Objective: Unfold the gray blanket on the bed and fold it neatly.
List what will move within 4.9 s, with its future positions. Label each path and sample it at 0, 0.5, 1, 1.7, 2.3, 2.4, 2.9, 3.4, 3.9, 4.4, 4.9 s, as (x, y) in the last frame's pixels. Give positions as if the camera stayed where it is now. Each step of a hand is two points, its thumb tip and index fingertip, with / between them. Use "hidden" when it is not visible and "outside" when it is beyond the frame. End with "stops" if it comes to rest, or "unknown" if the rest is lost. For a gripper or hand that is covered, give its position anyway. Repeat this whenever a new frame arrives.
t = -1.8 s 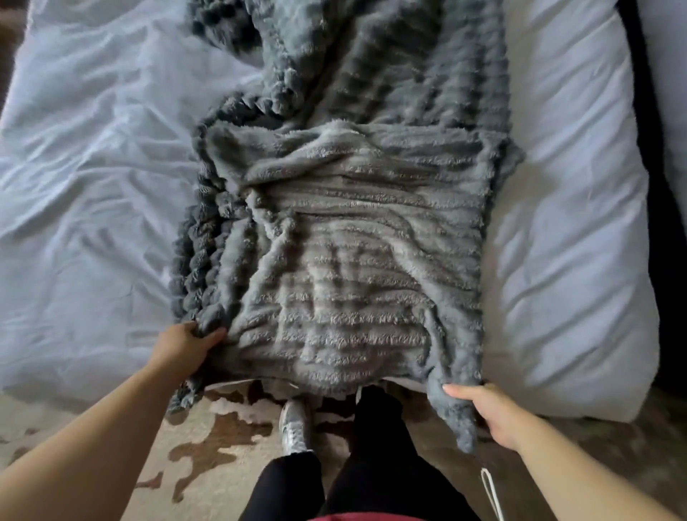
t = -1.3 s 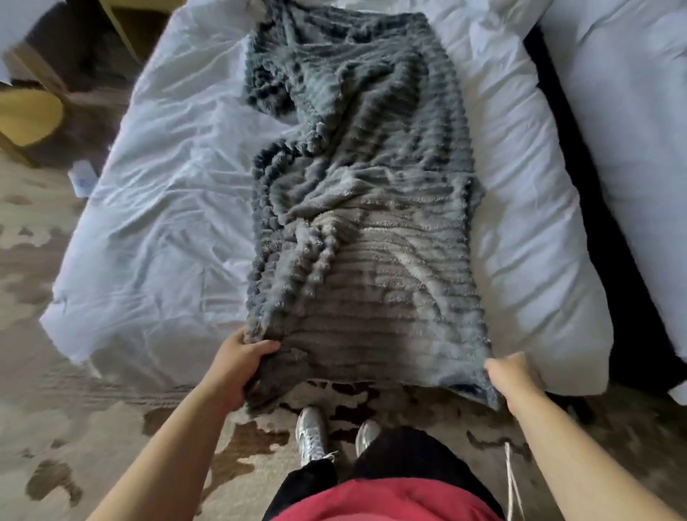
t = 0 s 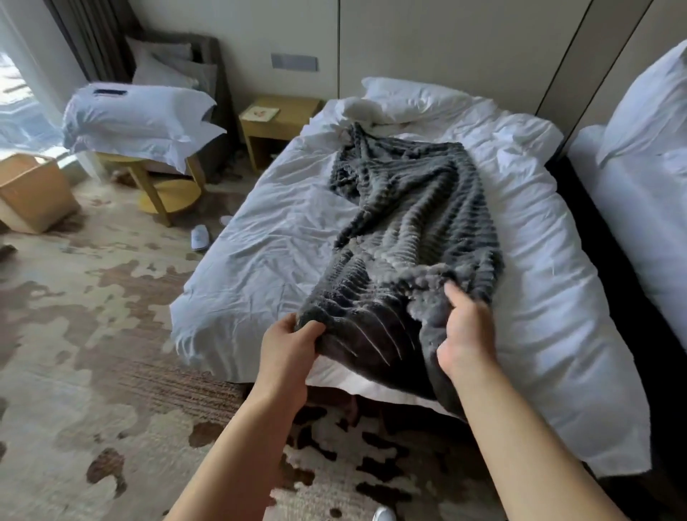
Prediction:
gray ribbed fleece blanket: (413, 236) (403, 242) (407, 242) (415, 258) (416, 286) (415, 287) (415, 273) (422, 336) (410, 381) (409, 409) (420, 358)
left hand: (321, 323)/(324, 324) (297, 324)/(320, 331) (247, 270)/(260, 270) (383, 345)/(375, 361) (396, 353)/(405, 354) (393, 353)/(398, 355) (365, 368)/(366, 377) (273, 500)/outside outside outside (225, 467)/(223, 456)
right hand: (443, 280)/(437, 275) (309, 350)/(291, 344) (449, 346)/(447, 345) (451, 387)/(432, 368) (462, 391)/(454, 384) (453, 395)/(445, 382) (498, 408)/(492, 406) outside outside outside outside

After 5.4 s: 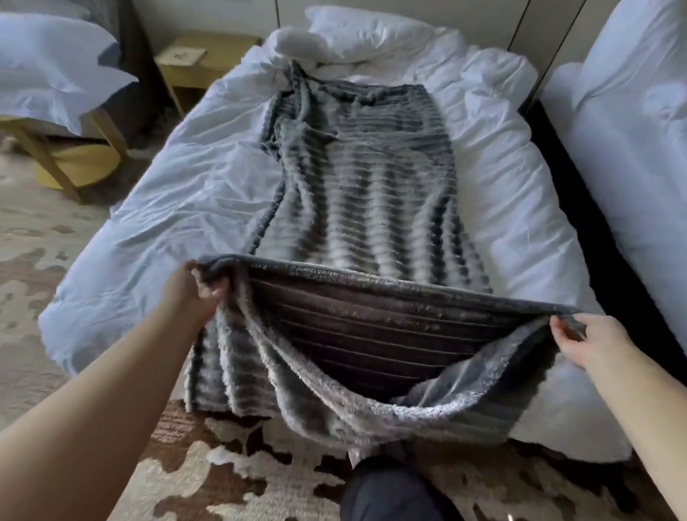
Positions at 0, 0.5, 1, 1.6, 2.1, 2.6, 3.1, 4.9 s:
gray ribbed fleece blanket: (365, 231) (373, 245) (372, 249) (374, 254) (373, 285) (371, 288) (370, 270) (379, 177)
left hand: (210, 273)/(214, 262) (285, 293)/(306, 270) (287, 290)/(294, 267) (285, 287)/(290, 259) (257, 389)/(266, 406) (214, 386)/(243, 388) (213, 380)/(146, 323) (2, 222)/(24, 198)
right hand: (572, 318)/(570, 313) (480, 332)/(454, 323) (464, 318)/(458, 287) (457, 304)/(464, 287) (423, 427)/(421, 435) (472, 424)/(459, 416) (557, 451)/(547, 428) outside

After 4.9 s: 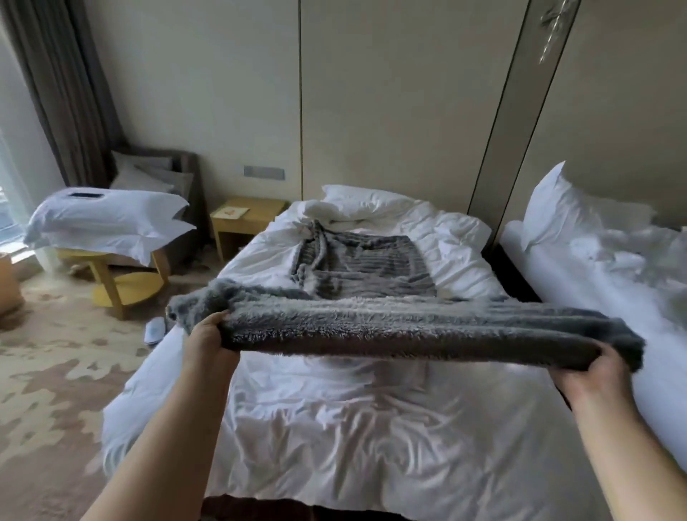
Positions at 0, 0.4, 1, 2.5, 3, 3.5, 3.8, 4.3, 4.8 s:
gray ribbed fleece blanket: (381, 299) (373, 331) (360, 382) (364, 358) (366, 340) (368, 321) (372, 296) (376, 311) (373, 323)

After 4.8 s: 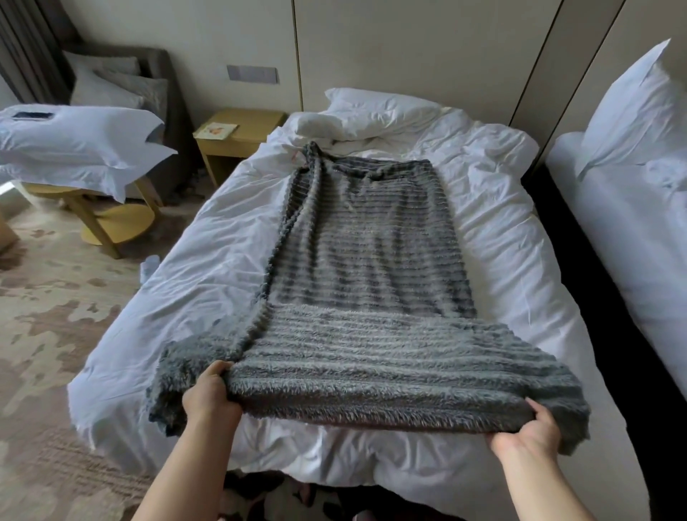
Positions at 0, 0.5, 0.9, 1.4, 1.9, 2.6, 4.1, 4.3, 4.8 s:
gray ribbed fleece blanket: (367, 306) (365, 320) (363, 340) (367, 295) (367, 281) (363, 289) (360, 301) (358, 312) (364, 338)
left hand: (241, 363)/(234, 367) (192, 414)/(183, 427) (176, 458)/(167, 466) (221, 316)/(213, 321) (286, 290)/(286, 290) (266, 292)/(274, 297) (245, 293)/(243, 297) (237, 323)/(236, 326) (200, 415)/(209, 413)
right hand: (518, 390)/(512, 382) (504, 468)/(500, 467) outside (495, 351)/(494, 352) (425, 311)/(427, 323) (435, 334)/(427, 336) (488, 319)/(482, 311) (481, 334)/(475, 325) (503, 465)/(500, 443)

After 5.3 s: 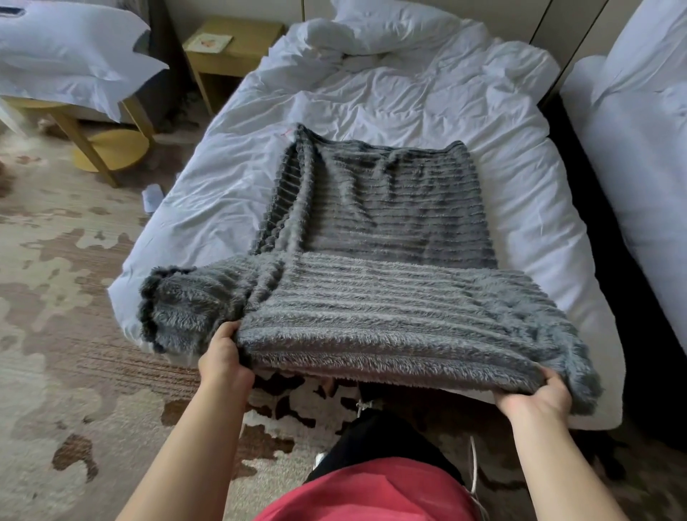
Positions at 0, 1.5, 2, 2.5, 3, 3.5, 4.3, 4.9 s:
gray ribbed fleece blanket: (374, 269) (371, 283) (371, 283) (377, 274) (377, 267) (371, 252) (367, 247) (364, 221)
left hand: (248, 320)/(251, 321) (340, 182)/(332, 171) (336, 201)/(330, 201) (337, 201)/(331, 201) (307, 170)/(325, 181) (328, 166)/(326, 177) (305, 208)/(303, 217) (309, 193)/(310, 191)
right hand: (525, 358)/(520, 347) (375, 198)/(379, 184) (359, 188)/(364, 183) (350, 171)/(357, 158) (345, 209)/(348, 216) (329, 169)/(324, 169) (344, 188)/(355, 187) (441, 153)/(436, 155)

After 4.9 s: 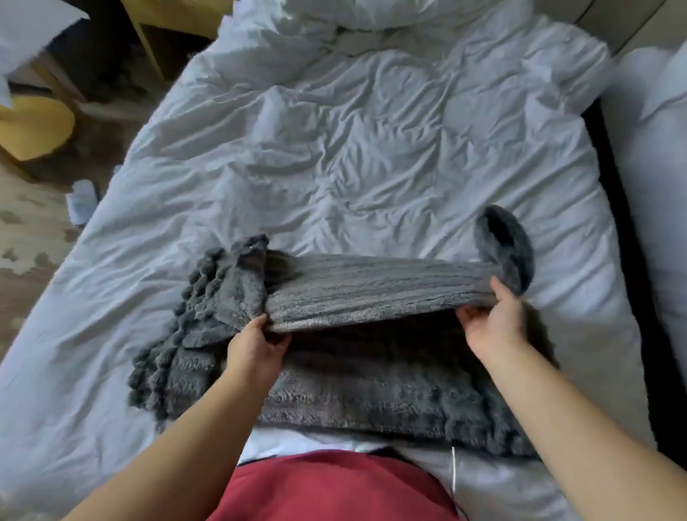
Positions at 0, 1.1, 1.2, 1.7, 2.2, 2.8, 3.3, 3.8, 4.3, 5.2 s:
gray ribbed fleece blanket: (354, 338) (366, 352) (366, 352) (323, 334) (292, 339) (326, 343) (331, 354) (354, 345) (356, 355) (371, 359)
left hand: (271, 317)/(273, 308) (256, 354)/(223, 362) (233, 336)/(201, 333) (238, 279)/(230, 273) (179, 340)/(172, 355) (149, 312)/(141, 321) (162, 367)/(165, 324) (199, 409)/(204, 373) (419, 382)/(416, 356) (478, 423)/(469, 408)
right hand: (484, 279)/(475, 278) (377, 344)/(379, 356) (345, 323)/(344, 331) (246, 255)/(248, 263) (186, 259)/(194, 277) (315, 333)/(315, 324) (321, 400)/(329, 368) (360, 381)/(369, 352) (477, 403)/(477, 413) (522, 383)/(507, 387)

